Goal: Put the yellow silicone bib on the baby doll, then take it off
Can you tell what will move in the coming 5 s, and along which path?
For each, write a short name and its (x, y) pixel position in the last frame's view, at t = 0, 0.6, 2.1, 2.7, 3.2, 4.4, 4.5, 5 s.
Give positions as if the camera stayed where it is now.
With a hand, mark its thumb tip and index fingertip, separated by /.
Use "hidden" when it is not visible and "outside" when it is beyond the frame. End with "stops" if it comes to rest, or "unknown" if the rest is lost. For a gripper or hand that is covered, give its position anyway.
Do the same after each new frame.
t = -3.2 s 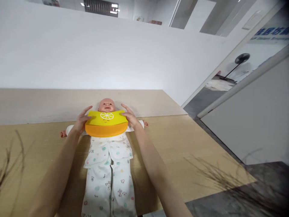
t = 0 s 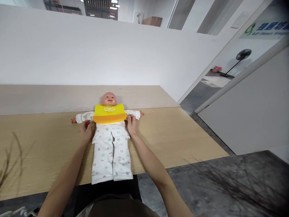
left hand: (91, 123)/(90, 121) (79, 122)/(79, 120) (95, 143)/(93, 140) (91, 142)/(90, 141) (89, 167)/(88, 174) unknown
right hand: (129, 117)/(128, 116) (139, 117)/(139, 117) (128, 143)/(128, 134) (130, 135)/(131, 135) (132, 156)/(132, 154) (130, 173)/(128, 162) stops

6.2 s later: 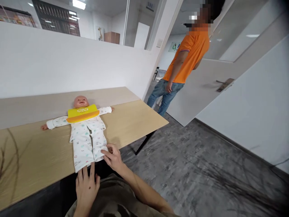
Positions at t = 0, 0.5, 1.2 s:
left hand: (94, 174)/(95, 160) (87, 155)/(88, 151) (68, 109)/(68, 108)
right hand: (105, 154)/(101, 151) (112, 143)/(108, 141) (97, 105)/(97, 103)

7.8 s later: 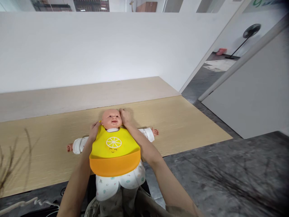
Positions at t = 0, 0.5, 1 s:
left hand: (103, 122)/(100, 126) (100, 122)/(100, 123) (94, 125)/(95, 126)

